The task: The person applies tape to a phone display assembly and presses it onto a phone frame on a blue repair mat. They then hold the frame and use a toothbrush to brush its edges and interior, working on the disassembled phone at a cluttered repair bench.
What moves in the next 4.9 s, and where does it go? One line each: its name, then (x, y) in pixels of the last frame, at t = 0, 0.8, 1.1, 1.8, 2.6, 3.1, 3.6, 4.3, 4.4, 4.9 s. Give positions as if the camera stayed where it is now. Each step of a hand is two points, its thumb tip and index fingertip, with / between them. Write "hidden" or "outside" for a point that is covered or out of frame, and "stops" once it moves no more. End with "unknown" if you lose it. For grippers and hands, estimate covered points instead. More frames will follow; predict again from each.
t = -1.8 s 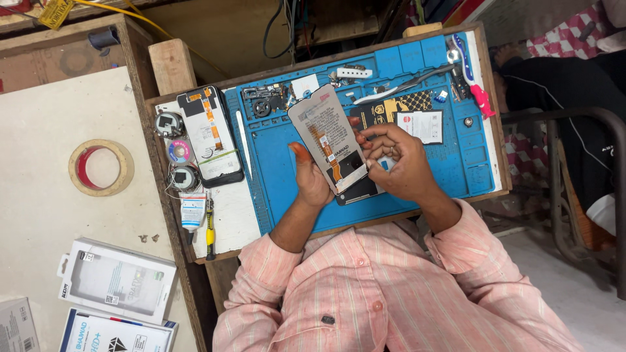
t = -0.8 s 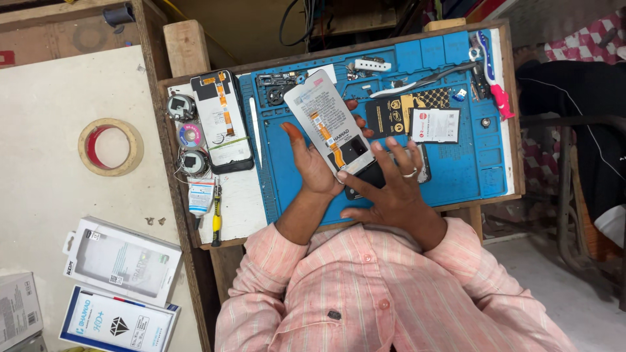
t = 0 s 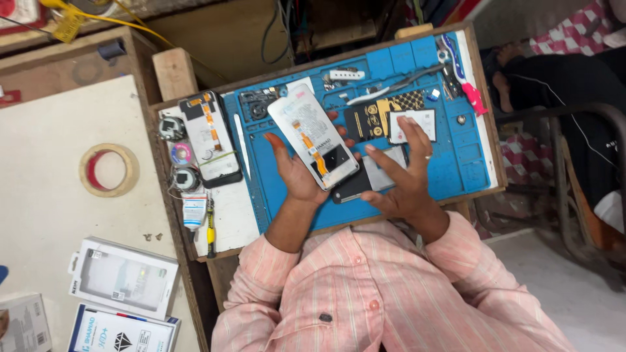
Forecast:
phone display assembly with orange flex cable: (313, 137) (341, 156) (356, 169) (364, 173) (357, 171) (353, 172) (352, 172) (207, 155) (208, 147) (222, 133)
left hand: (262, 137)/(328, 113) (304, 143)/(362, 144) (322, 150)/(374, 159) (343, 155)/(378, 144) (337, 159)/(361, 128) (331, 154)/(355, 126) (327, 149)/(353, 126) (230, 148)/(180, 103) (239, 139)/(180, 96) (196, 109)/(217, 98)
right hand: (361, 195)/(370, 148) (380, 158)/(383, 146) (359, 140)/(366, 115) (379, 137)/(376, 131) (366, 137)/(365, 125) (366, 133)/(366, 120) (368, 133)/(374, 126) (421, 130)/(423, 129) (420, 130)/(421, 130) (414, 133)/(419, 134)

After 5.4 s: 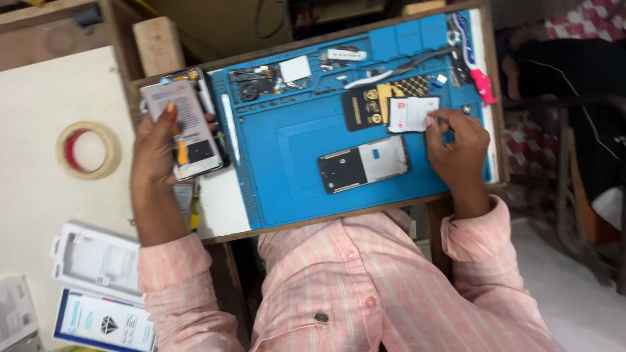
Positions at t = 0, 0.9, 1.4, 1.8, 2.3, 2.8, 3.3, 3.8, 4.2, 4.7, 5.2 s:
phone display assembly with orange flex cable: (183, 128) (180, 123) (179, 115) (185, 113) (186, 116) (187, 125) stops
black and silver phone frame: (364, 164) (364, 164) (364, 164) (364, 164) (364, 164) (355, 163) (352, 163) (347, 165) (342, 165) stops
white and dark gray toothbrush: (399, 69) (399, 69) (399, 69) (399, 69) (392, 79) (383, 92) (378, 85) stops
left hand: (172, 105)/(186, 98) (203, 124)/(139, 95) (215, 128)/(144, 105) (212, 122)/(152, 107) (206, 120)/(146, 103) (345, 214)/(341, 155) (344, 204)/(332, 158) (344, 202)/(332, 156) stops
right hand: (431, 120)/(433, 113) (380, 196)/(372, 150) (369, 196)/(366, 159) (370, 194)/(368, 153) (405, 88)/(397, 75) (386, 77)/(379, 70) (389, 76)/(385, 71) (389, 72)/(395, 71) (391, 71)/(400, 65) (415, 68)/(417, 64) (405, 73)/(396, 64)

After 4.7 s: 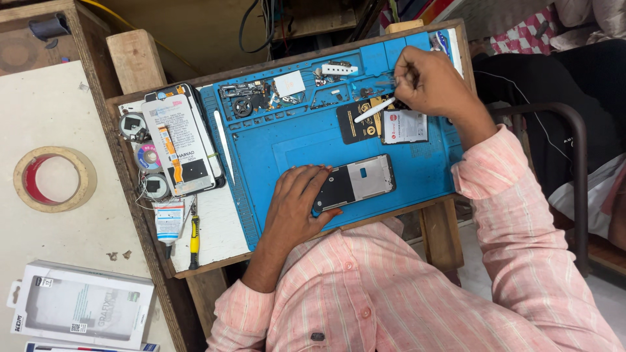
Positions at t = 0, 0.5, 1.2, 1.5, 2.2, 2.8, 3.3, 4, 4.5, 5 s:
small thin metal blade tool: hidden (388, 85) (382, 91) (380, 91) (388, 94) (378, 175) (382, 161) (353, 182) (379, 163) (378, 161)
left hand: (340, 215)/(328, 168) (341, 214)/(328, 167) (339, 214)/(327, 169) (338, 215)/(327, 169) (337, 210)/(313, 161) (326, 224)/(304, 177) (334, 229)/(307, 178) (332, 230)/(307, 190) stops
right hand: (402, 84)/(404, 80) (392, 88)/(383, 80) (382, 96)/(382, 86) (385, 94)/(387, 91) (392, 98)/(391, 90) (371, 169)/(373, 163) (373, 154)/(376, 149) (346, 174)/(348, 170) (368, 154)/(372, 154) (370, 151)/(373, 147)

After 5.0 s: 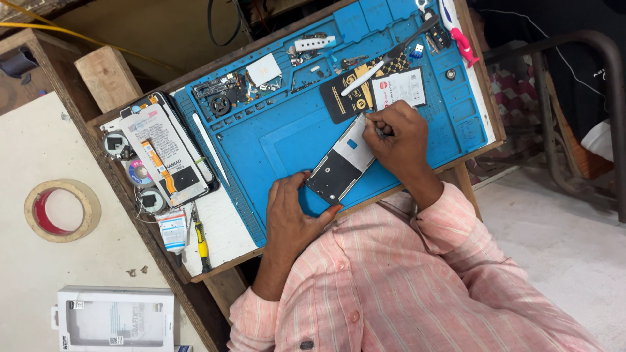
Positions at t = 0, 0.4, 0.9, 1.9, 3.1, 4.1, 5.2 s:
small thin metal blade tool: (379, 128) (376, 130) (377, 126) (353, 158) (331, 183) (378, 128) (348, 160)
right hand: (368, 120)/(370, 115) (366, 122)/(368, 118) (364, 124)/(367, 124) (341, 150)/(344, 149) (320, 182)/(323, 177) (365, 119)/(374, 123) (336, 152)/(346, 154)

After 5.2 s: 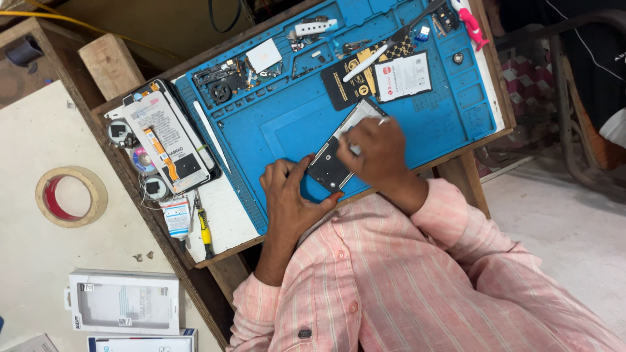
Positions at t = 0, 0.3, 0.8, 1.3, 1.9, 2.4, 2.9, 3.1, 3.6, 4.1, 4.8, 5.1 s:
black and silver phone frame: (345, 147) (350, 141) (352, 144) (346, 146) (340, 139) (342, 130) (340, 142) (340, 144) (337, 142) (337, 143) (348, 158) (352, 164)
small thin metal blade tool: (351, 148) (328, 174) (336, 164) (379, 108) (363, 93) hidden hidden hidden (371, 101) (371, 102) (398, 146) (398, 155)
left hand: (339, 196)/(311, 157) (333, 194)/(301, 144) (341, 197)/(297, 144) (337, 196)/(309, 156) (329, 181)/(300, 131) (351, 165)/(301, 102) (349, 175)/(307, 126) (349, 178)/(311, 133) (343, 174)/(302, 124) (343, 175)/(304, 125) (351, 194)/(324, 162) (353, 200)/(332, 181)
right hand: (339, 139)/(349, 142) (319, 169)/(325, 168) (326, 159)/(334, 158) (370, 102)/(377, 103) (367, 103)/(369, 96) (369, 108)/(368, 97) (386, 132)/(390, 127) (392, 142)/(393, 139) (376, 108)/(377, 103) (375, 104)/(376, 101) (390, 144)/(392, 142) (388, 151)/(391, 148)

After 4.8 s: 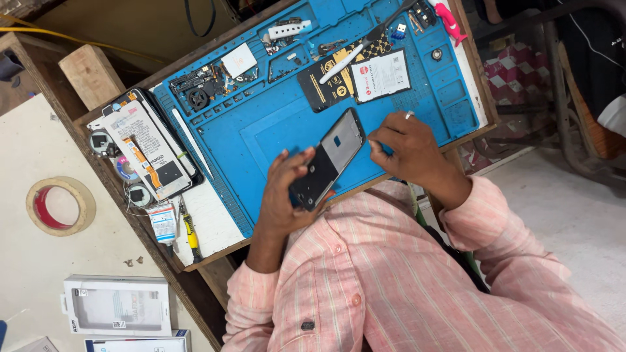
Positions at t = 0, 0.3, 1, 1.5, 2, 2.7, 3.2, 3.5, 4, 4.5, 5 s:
black and silver phone frame: (328, 159) (332, 165) (333, 166) (335, 167) (338, 166) (342, 161) (315, 164) (303, 177) (301, 168) (300, 171) (289, 157)
small thin metal blade tool: (379, 146) (379, 154) (380, 152) (372, 169) (371, 179) (365, 193) (358, 187) (306, 161) (286, 151) (285, 153) (276, 167)
left hand: (333, 195)/(302, 165) (336, 201)/(311, 183) (339, 203)/(311, 183) (338, 204)/(314, 185) (337, 209)/(316, 187) (338, 194)/(319, 183) (321, 197)/(278, 128) (268, 178)/(277, 116) (248, 148)/(296, 118) (250, 148)/(294, 118) (249, 152)/(291, 122)
right hand: (371, 144)/(372, 141) (369, 151)/(371, 148) (371, 149)/(373, 145) (363, 166)/(365, 161) (355, 181)/(357, 176) (348, 196)/(349, 189) (342, 186)/(340, 178) (308, 163)/(301, 156) (278, 151)/(276, 146) (275, 151)/(276, 149) (268, 165)/(271, 161)

